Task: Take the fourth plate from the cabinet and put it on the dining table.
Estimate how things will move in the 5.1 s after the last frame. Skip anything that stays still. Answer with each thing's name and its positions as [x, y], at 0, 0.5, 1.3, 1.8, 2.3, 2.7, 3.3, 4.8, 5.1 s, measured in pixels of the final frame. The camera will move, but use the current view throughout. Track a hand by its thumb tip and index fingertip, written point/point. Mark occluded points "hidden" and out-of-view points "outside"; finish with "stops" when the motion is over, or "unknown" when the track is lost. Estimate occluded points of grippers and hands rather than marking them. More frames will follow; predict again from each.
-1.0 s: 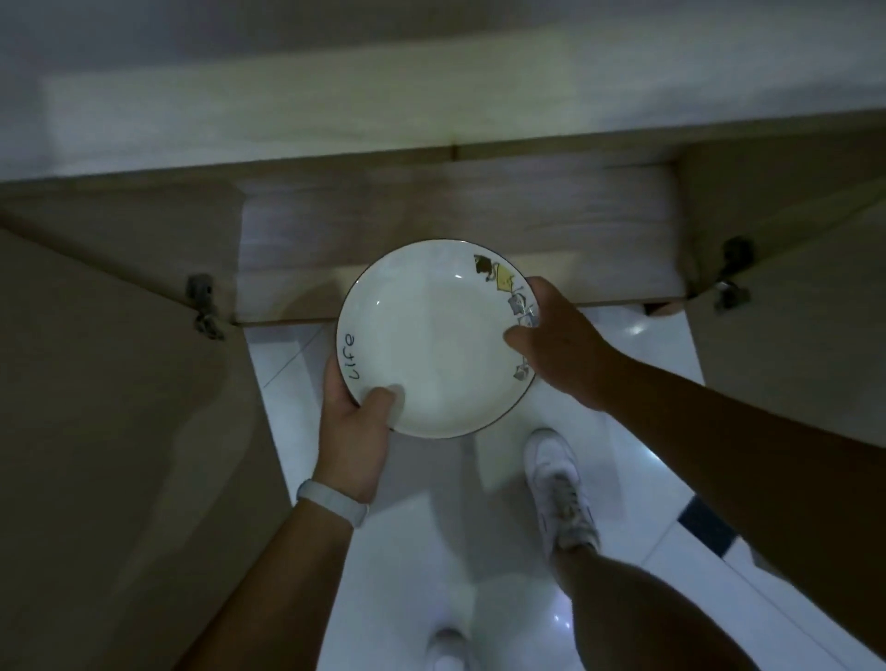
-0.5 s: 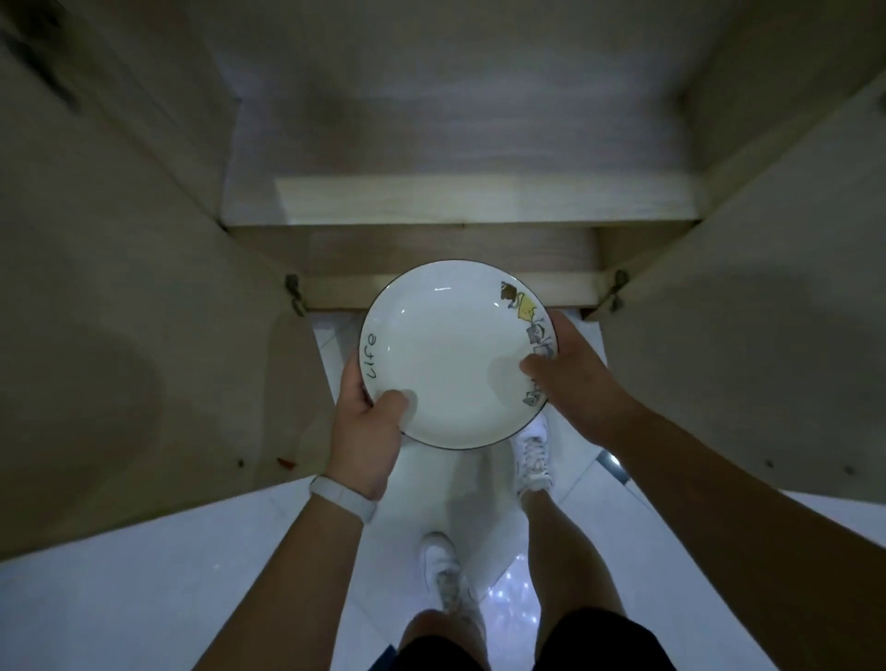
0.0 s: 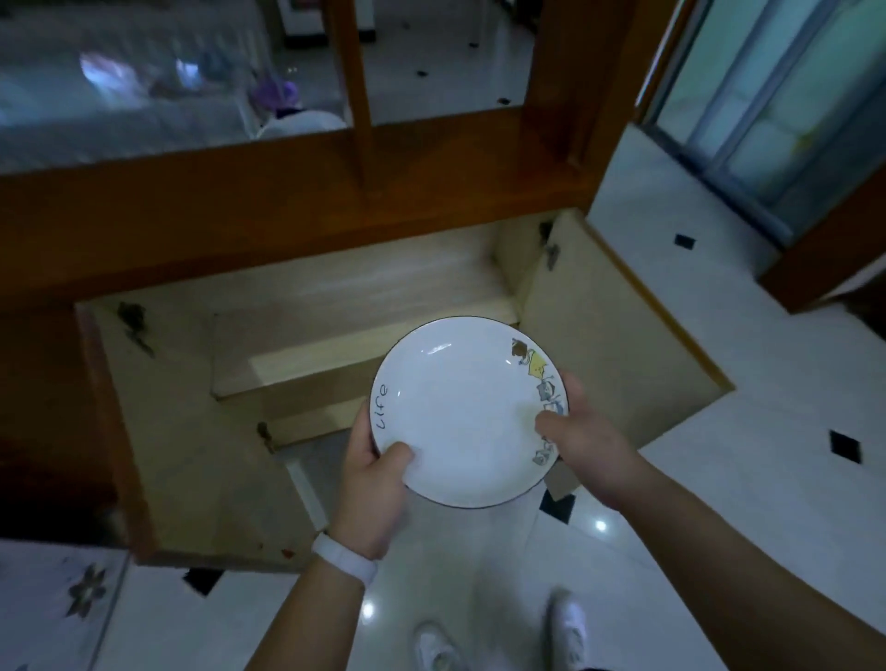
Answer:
white plate with cartoon cats and Life lettering: [469, 411] outside outside outside outside outside hidden hidden hidden
left hand: [412, 456]/[406, 391] [799, 477]/[808, 400] outside outside outside outside unknown
right hand: [540, 420]/[518, 382] outside unknown

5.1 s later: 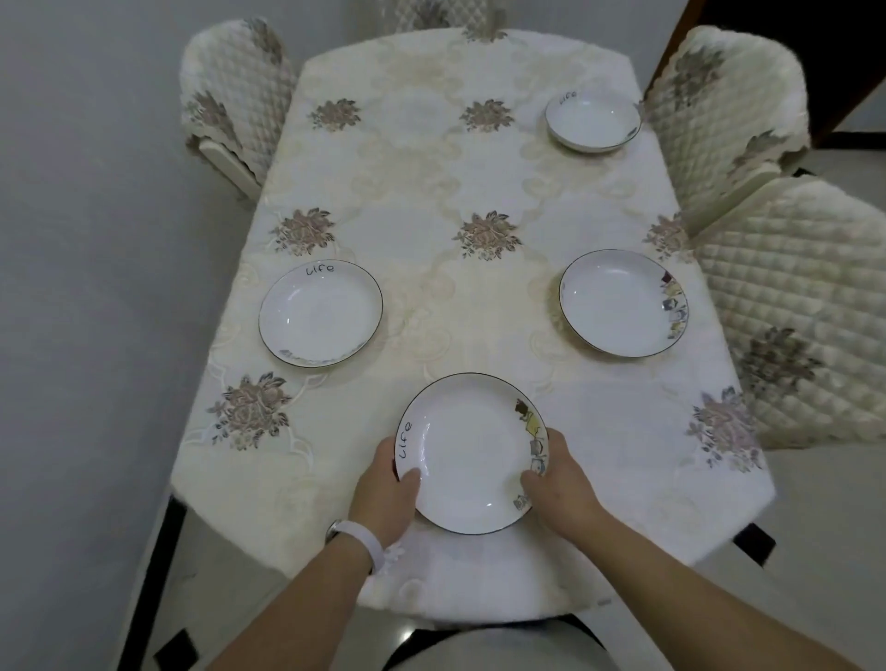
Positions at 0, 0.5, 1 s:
left hand: [414, 474]/[417, 450] [416, 475]/[413, 447] [387, 450]/[379, 415]
right hand: [532, 477]/[533, 440] [525, 475]/[531, 441] [540, 449]/[547, 413]

